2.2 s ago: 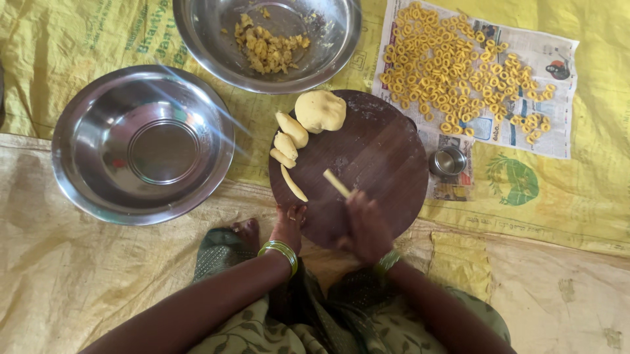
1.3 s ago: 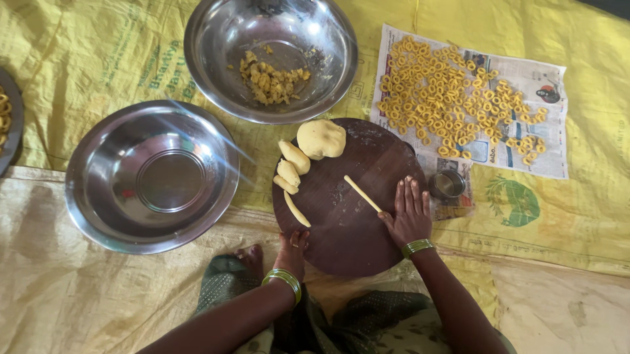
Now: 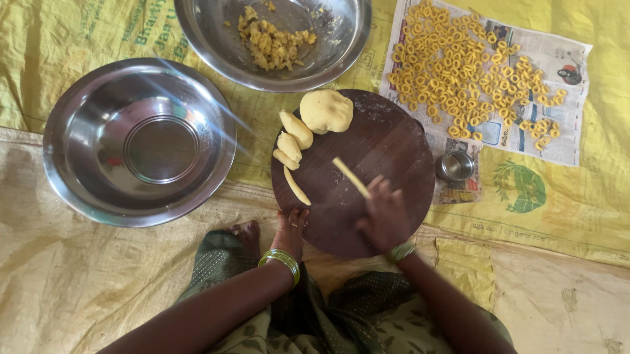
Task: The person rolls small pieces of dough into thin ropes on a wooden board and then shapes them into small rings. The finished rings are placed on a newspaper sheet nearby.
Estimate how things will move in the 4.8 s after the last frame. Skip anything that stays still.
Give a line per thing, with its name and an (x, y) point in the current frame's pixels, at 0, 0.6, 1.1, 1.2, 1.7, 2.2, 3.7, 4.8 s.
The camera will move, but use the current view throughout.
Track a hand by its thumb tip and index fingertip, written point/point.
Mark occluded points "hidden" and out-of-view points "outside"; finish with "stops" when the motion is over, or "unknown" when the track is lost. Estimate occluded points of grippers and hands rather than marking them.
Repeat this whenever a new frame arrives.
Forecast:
long thin dough rope: (353, 179) (353, 177) (366, 173) (365, 171) (377, 197) (357, 225) (322, 239) (343, 214)
short thin dough rope: hidden hidden hidden hidden hidden hidden (358, 191) (328, 155)
left hand: (291, 263)/(301, 230) (297, 252)/(302, 224) (296, 253)/(304, 223) (295, 252)/(304, 222) (310, 256)/(311, 239) (354, 238)/(359, 212) (335, 222)/(331, 219) (321, 201)/(320, 199)
right hand: (358, 220)/(377, 192) (353, 225)/(374, 188) (380, 191)/(395, 167) (379, 188)/(386, 170) (386, 199)/(379, 198) (363, 236)/(361, 219) (367, 188)/(371, 174) (360, 223)/(355, 215)

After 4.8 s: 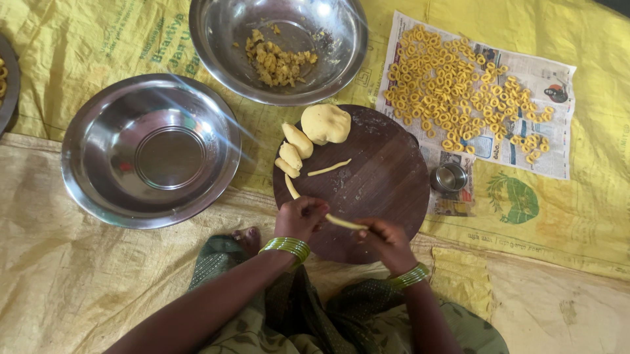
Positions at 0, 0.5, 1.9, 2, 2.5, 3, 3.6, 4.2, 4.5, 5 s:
long thin dough rope: (345, 223) (357, 212) (361, 221) (358, 217) (364, 197) (364, 193) (355, 216) (358, 226) (368, 197) (362, 226)
left hand: (324, 210)/(323, 208) (307, 251)/(313, 223) (299, 252)/(309, 225) (299, 253)/(309, 226) (300, 254)/(310, 227) (299, 250)/(309, 225) (296, 253)/(308, 228) stops
right hand: (362, 232)/(356, 225) (355, 237)/(370, 206) (378, 229)/(390, 193) (362, 250)/(372, 205) (354, 226)/(372, 185) (357, 217)/(370, 178) (359, 263)/(365, 220) (358, 284)/(362, 235) (372, 220)/(378, 180) (397, 259)/(406, 214)

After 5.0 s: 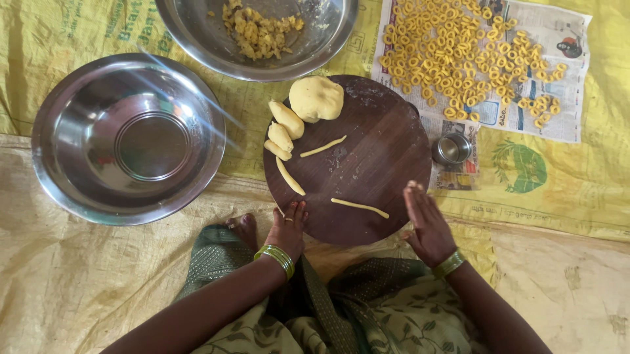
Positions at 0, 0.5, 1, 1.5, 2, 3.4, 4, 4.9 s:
long thin dough rope: (360, 206) (367, 183) (365, 198) (370, 191) (373, 174) (361, 189) (364, 191) (370, 192)
left hand: (294, 241)/(304, 213) (296, 237)/(307, 210) (295, 236)/(304, 209) (293, 240)/(297, 228) (317, 194)/(331, 171) (313, 194)/(331, 172) stops
right hand: (398, 239)/(406, 191) (379, 213)/(385, 171) (375, 246)/(385, 203) (379, 234)/(395, 191) (378, 194)/(399, 158) (364, 236)/(372, 195) (369, 247)/(377, 201) (400, 223)/(410, 187)

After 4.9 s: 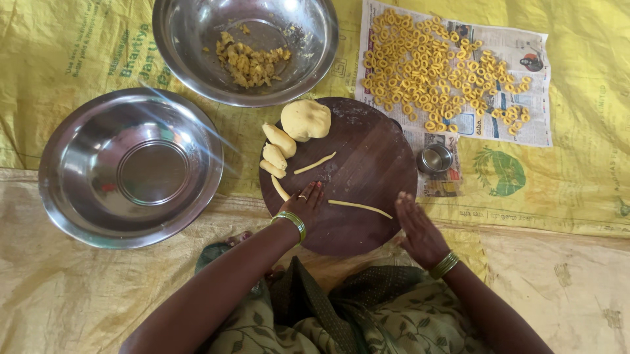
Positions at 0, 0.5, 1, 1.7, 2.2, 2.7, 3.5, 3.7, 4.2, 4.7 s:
long thin dough rope: (361, 206) (354, 188) (360, 212) (359, 217) (364, 208) (364, 197) (363, 213) (376, 214) (350, 192) (347, 212)
right hand: (392, 235)/(399, 199) (352, 219)/(360, 176) (345, 259)/(345, 216) (336, 264)/(335, 219) (328, 244)/(328, 203) (330, 220)/(334, 178) (322, 251)/(323, 206) (323, 240)/(326, 198) (341, 198)/(349, 158) (348, 215)/(355, 178)

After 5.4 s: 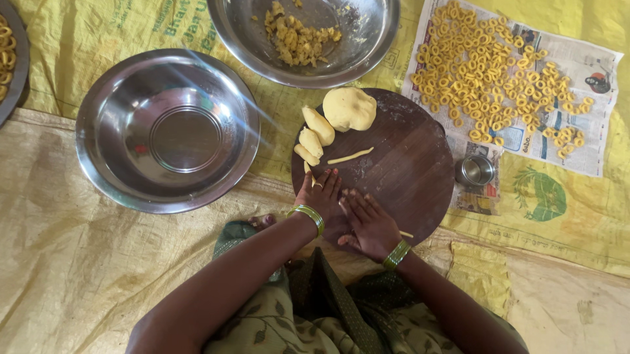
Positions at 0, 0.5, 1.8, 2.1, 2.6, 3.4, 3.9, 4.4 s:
long thin dough rope: (378, 219) (380, 219) (389, 197) (387, 202) (379, 216) (383, 211) (364, 187) (378, 218)
left hand: (326, 205)/(339, 177) (326, 203)/(338, 177) (319, 212)/(338, 178) (319, 223)/(337, 178) (321, 211)/(336, 176) (319, 224)/(336, 179) stops
right hand: (338, 240)/(345, 197) (337, 242)/(345, 197) (357, 214)/(368, 175) (352, 233)/(362, 188) (355, 248)/(367, 205) (344, 234)/(348, 192) (360, 215)/(368, 173) (381, 247)/(392, 208)

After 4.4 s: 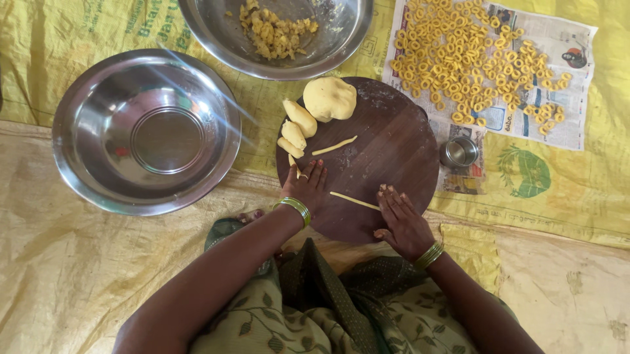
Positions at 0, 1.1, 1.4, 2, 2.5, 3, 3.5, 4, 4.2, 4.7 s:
long thin dough rope: (368, 205) (356, 178) (358, 170) (367, 205) (363, 181) (369, 179) (362, 202) (372, 176) (374, 191) (371, 200)
right hand: (372, 233)/(381, 193) (358, 212)/(362, 169) (353, 190)/(356, 148) (367, 266)/(359, 224) (366, 212)/(367, 170) (367, 205)/(370, 162) (362, 254)/(362, 208) (367, 194)/(374, 153) (351, 232)/(355, 187) (378, 246)/(382, 201)

